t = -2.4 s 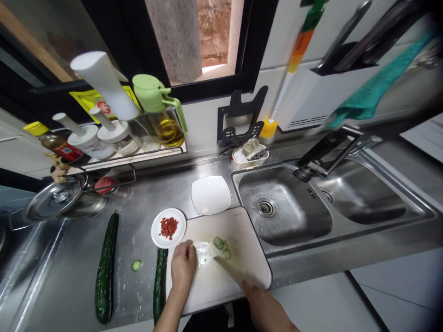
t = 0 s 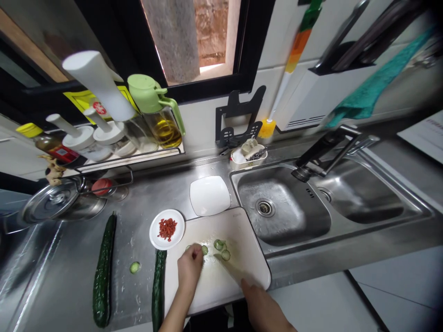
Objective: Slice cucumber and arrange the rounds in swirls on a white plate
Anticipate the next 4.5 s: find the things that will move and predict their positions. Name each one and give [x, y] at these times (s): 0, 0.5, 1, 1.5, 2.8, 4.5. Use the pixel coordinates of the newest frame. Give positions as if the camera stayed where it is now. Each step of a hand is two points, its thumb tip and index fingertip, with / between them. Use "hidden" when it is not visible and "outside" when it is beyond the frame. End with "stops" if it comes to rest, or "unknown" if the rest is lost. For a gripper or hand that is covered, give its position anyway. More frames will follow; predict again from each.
cucumber slice: [204, 249] [190, 249] [189, 249] [189, 249] [189, 249] hidden
cucumber slice: hidden hidden hidden [228, 256] [209, 251] [190, 249]
left hand: [198, 251]/[202, 251] [185, 251]/[187, 248] [218, 247]/[223, 243] [226, 247]/[229, 248] [202, 250]/[206, 254] [185, 251]/[187, 249]
right hand: [256, 298]/[241, 283] [256, 300]/[241, 283] [256, 299]/[241, 285] [257, 299]/[242, 285] [248, 290]/[234, 278] unknown

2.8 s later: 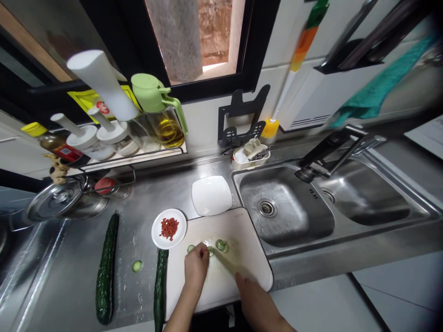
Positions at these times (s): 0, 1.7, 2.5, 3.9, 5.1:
kitchen knife: [227, 264] hidden [234, 272] [232, 267] [233, 272]
cucumber slice: [210, 251] [192, 249] stops
left hand: [204, 250]/[208, 254] [187, 251]/[189, 249] [226, 246]/[223, 249] [205, 254]/[207, 257] [206, 253]/[208, 257]

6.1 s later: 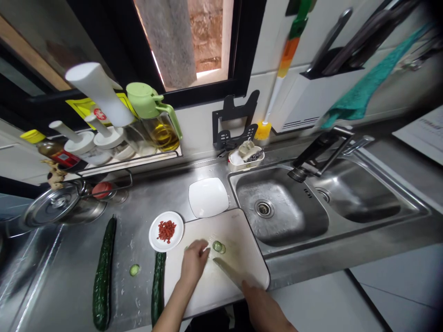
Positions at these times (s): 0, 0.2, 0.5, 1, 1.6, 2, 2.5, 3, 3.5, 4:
kitchen knife: [230, 272] [231, 272] [231, 273] [231, 272] [231, 272] [231, 272] [227, 267] [220, 260] [220, 260] [226, 265]
cucumber slice: hidden hidden hidden hidden [217, 247] [217, 246] [207, 251] stops
left hand: [205, 249]/[208, 248] [213, 249]/[216, 249] [212, 249]/[215, 248] [213, 249]/[216, 247] [213, 248]/[216, 248] [212, 247]/[215, 249] [202, 253]/[204, 256] stops
right hand: [257, 298]/[242, 285] [258, 300]/[242, 284] [257, 299]/[242, 285] [258, 299]/[243, 285] [258, 300]/[243, 284] [257, 299]/[242, 284] [253, 294]/[239, 283] [243, 284]/[230, 274] [242, 282]/[232, 276] [250, 293]/[237, 280]

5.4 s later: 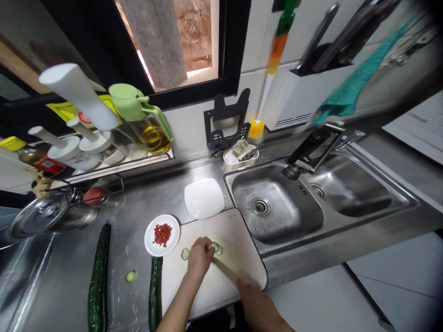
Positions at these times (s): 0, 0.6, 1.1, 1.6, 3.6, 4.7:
kitchen knife: [227, 270] [227, 270] [226, 271] [219, 263] [226, 270] [225, 270]
cucumber slice: hidden [214, 247] [208, 252] [205, 254] [184, 253] [184, 253]
left hand: [209, 249]/[211, 248] [210, 249]/[212, 247] [202, 253]/[204, 255] [198, 256]/[202, 255] [207, 249]/[208, 248] [202, 252]/[205, 253]
right hand: [252, 295]/[238, 286] [251, 295]/[239, 284] [250, 295]/[237, 286] [243, 288]/[231, 278] [251, 297]/[238, 282] [251, 297]/[237, 284]

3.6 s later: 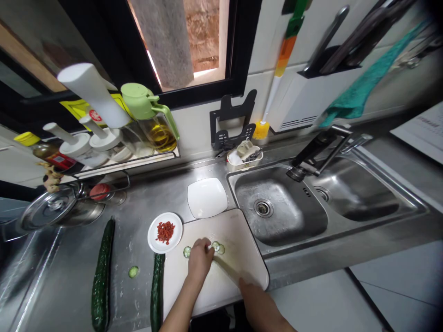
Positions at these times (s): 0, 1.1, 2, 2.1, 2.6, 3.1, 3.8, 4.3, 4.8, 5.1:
kitchen knife: [228, 269] [228, 269] [222, 261] [222, 261] [224, 263] [227, 267] [228, 267] [230, 270] [227, 267] [229, 264]
cucumber slice: [215, 245] [211, 250] [209, 251] [209, 251] [209, 251] [190, 250] stops
cucumber slice: [221, 249] [221, 249] [221, 249] [221, 249] [221, 249] [221, 249] [221, 249] [222, 249] [216, 248] [210, 249]
left hand: [210, 248]/[211, 247] [205, 251]/[207, 252] [202, 252]/[205, 253] [202, 252]/[206, 252] [203, 251]/[206, 253] [186, 251]/[186, 251] [203, 246]/[203, 244] [218, 248]/[220, 247] [211, 247]/[213, 249] [205, 249]/[207, 254]
right hand: [253, 297]/[240, 282] [253, 297]/[239, 284] [244, 286]/[232, 276] [244, 286]/[233, 277] [246, 289]/[234, 276] [251, 293]/[239, 279] [249, 292]/[238, 282] [252, 292]/[240, 285] [252, 293]/[240, 285] [253, 291]/[240, 279]

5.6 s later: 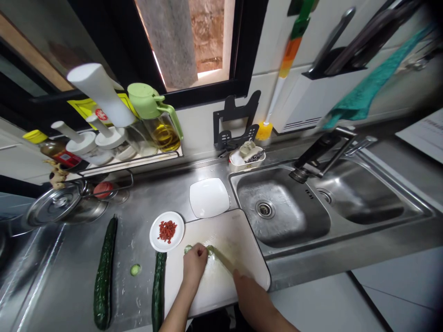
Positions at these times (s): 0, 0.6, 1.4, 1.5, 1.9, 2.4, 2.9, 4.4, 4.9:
kitchen knife: [223, 259] [222, 259] [230, 268] [230, 268] [230, 266] [253, 238] [253, 236] [249, 228] [249, 228]
square white plate: [209, 197] [209, 197] [209, 197] [209, 197] [209, 197] [209, 197] [209, 197] [212, 208] [220, 243]
cucumber slice: [210, 249] [209, 249] [194, 248] [190, 249] stops
left hand: [204, 250]/[206, 255] [203, 249]/[207, 255] [191, 249]/[192, 254] [186, 250]/[188, 253] [183, 254]/[185, 256] [182, 254]/[182, 253] [183, 254]/[184, 253] [201, 227]/[198, 226] [207, 266]/[206, 263]
right hand: [246, 285]/[234, 277] [244, 284]/[233, 278] [256, 297]/[241, 281] [255, 296]/[241, 281] [255, 294]/[242, 288] [259, 275]/[251, 252] [258, 266]/[248, 247] [236, 210]/[232, 206] [246, 249]/[241, 240]

